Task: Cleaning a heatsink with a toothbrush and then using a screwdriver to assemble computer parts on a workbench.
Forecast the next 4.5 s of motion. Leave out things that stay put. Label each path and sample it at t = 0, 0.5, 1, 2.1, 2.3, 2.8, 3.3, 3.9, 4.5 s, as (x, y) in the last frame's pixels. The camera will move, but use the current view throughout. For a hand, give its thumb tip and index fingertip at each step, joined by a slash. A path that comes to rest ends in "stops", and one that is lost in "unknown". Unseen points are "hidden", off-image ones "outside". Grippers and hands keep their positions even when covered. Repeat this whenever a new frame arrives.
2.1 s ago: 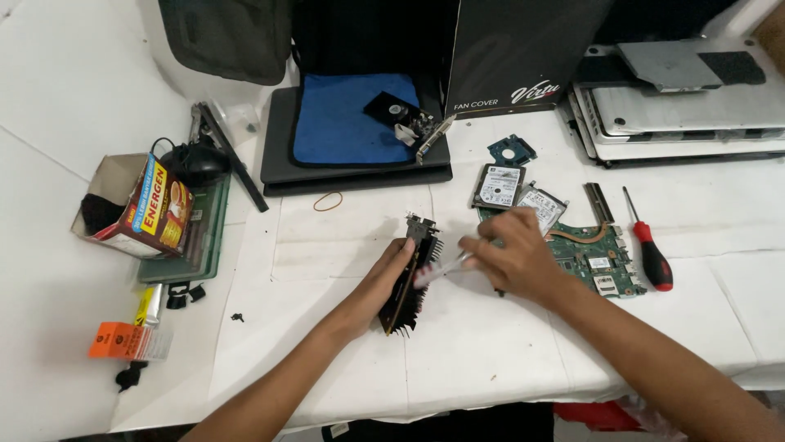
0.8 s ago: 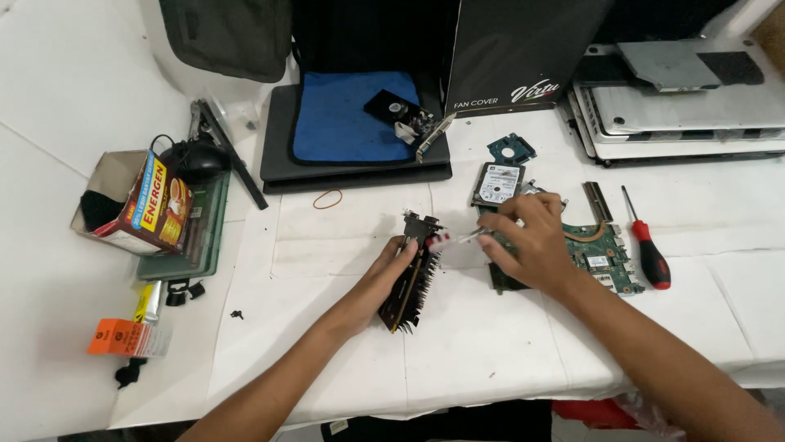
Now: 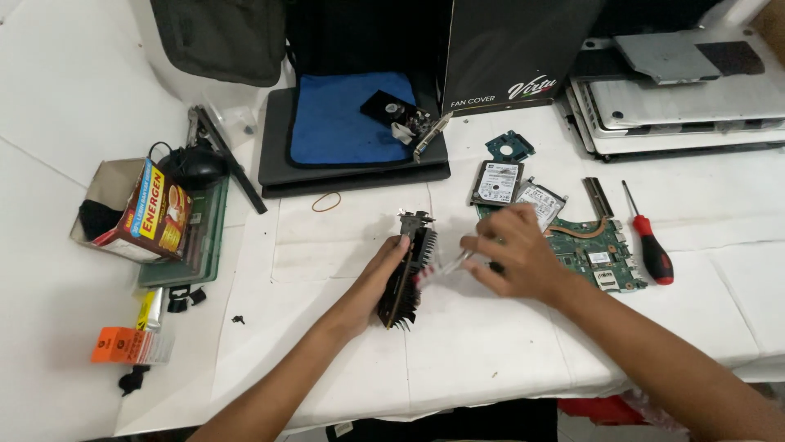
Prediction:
toothbrush with red and white bristles: (451, 265) (459, 249) (439, 305) (437, 295) (457, 237) (449, 264) (447, 272) (444, 280) (452, 253)
left hand: (407, 237)/(419, 249) (417, 254)/(423, 247) (404, 246)/(436, 271) (398, 225)/(441, 259) (405, 217)/(441, 255) (395, 219)/(440, 256) (389, 220)/(434, 264) (408, 228)/(447, 272) (399, 229)/(437, 264)
right hand: (465, 263)/(466, 244) (472, 249)/(478, 235) (447, 305)/(455, 282) (444, 295)/(457, 275) (468, 239)/(486, 230) (461, 263)/(473, 250) (457, 269)/(473, 255) (453, 282)/(464, 259) (463, 255)/(482, 239)

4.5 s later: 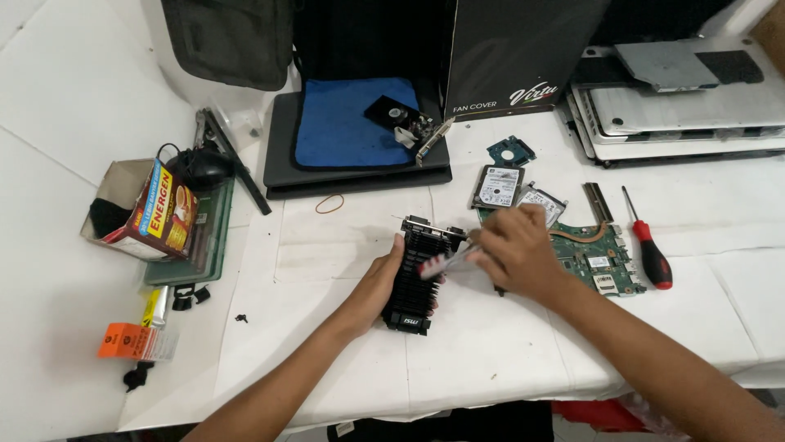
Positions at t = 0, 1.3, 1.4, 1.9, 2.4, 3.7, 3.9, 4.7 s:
toothbrush with red and white bristles: (455, 257) (454, 265) (433, 311) (441, 288) (463, 241) (451, 264) (446, 271) (448, 288)
left hand: (402, 232)/(440, 267) (412, 229)/(418, 254) (417, 226)/(439, 254) (404, 236)/(412, 261) (416, 228)/(438, 244) (417, 240)/(413, 255) (411, 244)/(415, 253) (429, 245)/(421, 251)
right hand: (466, 259)/(485, 243) (464, 267)/(477, 246) (439, 314)/(449, 287) (448, 287)/(460, 263) (474, 242)/(489, 228) (463, 265)/(481, 243) (455, 273)/(471, 250) (459, 291)/(472, 263)

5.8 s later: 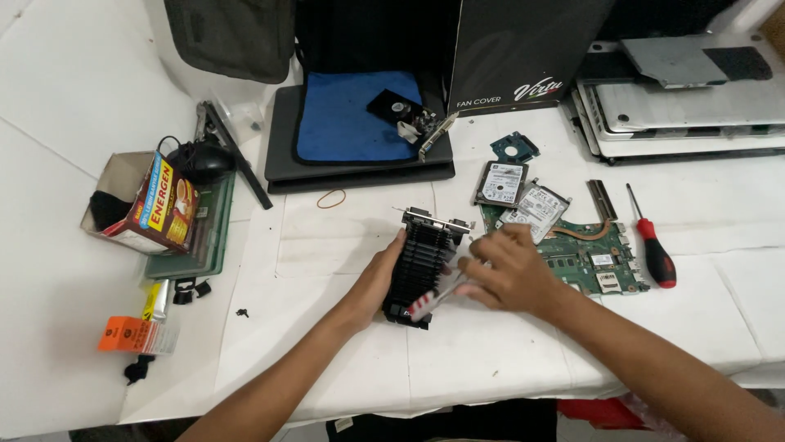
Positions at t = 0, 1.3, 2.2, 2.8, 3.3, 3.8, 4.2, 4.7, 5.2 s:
toothbrush with red and white bristles: (444, 293) (467, 250) (450, 282) (454, 273) (464, 256) (466, 252) (469, 246) (454, 288) (450, 296)
left hand: (418, 223)/(444, 249) (417, 237)/(419, 246) (426, 239)/(423, 251) (434, 241)/(432, 252) (421, 239)/(425, 247) (422, 239)/(425, 248) (423, 238)/(425, 247) (421, 248)/(416, 251) (435, 260)/(439, 254)
right hand: (456, 292)/(466, 266) (472, 253)/(491, 235) (453, 284)/(470, 258) (460, 276)/(477, 252) (467, 255)/(487, 236) (469, 250)/(491, 233) (472, 246)/(492, 228) (447, 296)/(474, 265) (439, 305)/(474, 278)

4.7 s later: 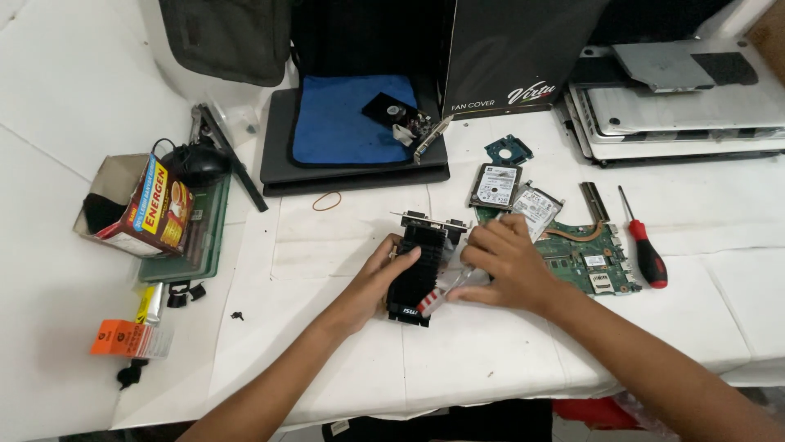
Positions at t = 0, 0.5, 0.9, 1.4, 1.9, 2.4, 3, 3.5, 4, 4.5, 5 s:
black graphics card with finned heatsink: (417, 269) (423, 276) (423, 277) (423, 278) (423, 278) (423, 277) (424, 278) (416, 257) (395, 262) (393, 264) (401, 271)
toothbrush with red and white bristles: (450, 289) (446, 296) (448, 295) (448, 293) (460, 263) (481, 238) (453, 298) (497, 247) (421, 311) (430, 265) (421, 287)
left hand: (417, 249)/(413, 251) (432, 261)/(435, 254) (432, 265)/(437, 256) (429, 268)/(435, 258) (442, 274)/(446, 263) (442, 270)/(447, 261) (430, 267)/(434, 256) (398, 232)/(411, 235) (376, 221)/(402, 254) (367, 212)/(402, 248) (387, 226)/(414, 240)
right hand: (443, 296)/(470, 266) (435, 305)/(470, 278) (436, 305)/(468, 276) (436, 306)/(467, 275) (458, 269)/(484, 245) (474, 240)/(508, 227) (440, 309)/(471, 278) (500, 250)/(487, 237) (441, 311)/(438, 295) (454, 274)/(452, 265) (445, 291)/(445, 281)

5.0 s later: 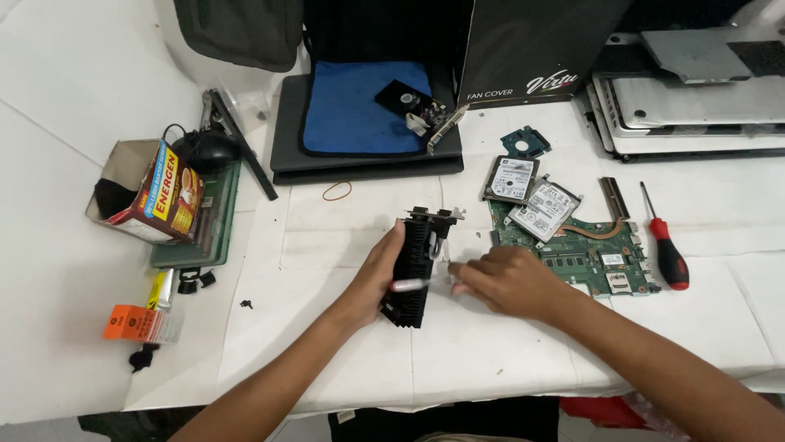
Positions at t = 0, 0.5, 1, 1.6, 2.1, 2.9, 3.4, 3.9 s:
toothbrush with red and white bristles: (433, 282) (456, 247) (437, 297) (467, 233) (446, 283) (448, 290) (465, 244) (475, 236)
left hand: (401, 220)/(429, 235) (411, 212)/(404, 220) (404, 223)/(416, 230) (417, 228)/(415, 232) (421, 232)/(423, 234) (422, 230)/(427, 227) stops
right hand: (458, 287)/(458, 277) (481, 259)/(479, 248) (456, 298)/(461, 282) (490, 245)/(497, 240) (461, 287)/(470, 269) (457, 289)/(474, 261) (481, 241)/(498, 226) (490, 237)/(506, 220)

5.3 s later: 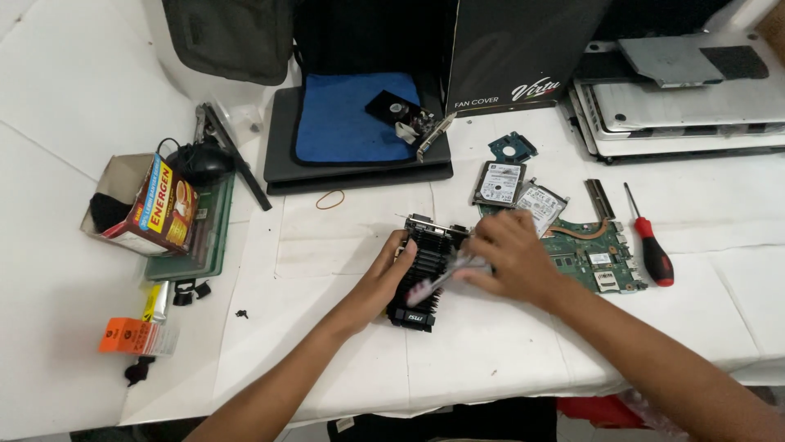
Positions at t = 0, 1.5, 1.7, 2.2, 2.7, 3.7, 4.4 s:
toothbrush with red and white bristles: (442, 279) (460, 253) (460, 253) (461, 252) (460, 252) (467, 238) (443, 283)
left hand: (415, 239)/(410, 232) (434, 260)/(446, 245) (438, 263)/(446, 244) (446, 270)/(447, 246) (441, 266)/(444, 246) (422, 255)/(434, 241) (424, 251)/(425, 239)
right hand: (454, 271)/(472, 252) (469, 247)/(492, 232) (468, 246)/(491, 233) (464, 247)/(490, 235) (464, 248)/(488, 235) (476, 233)/(501, 224) (455, 278)/(480, 255)

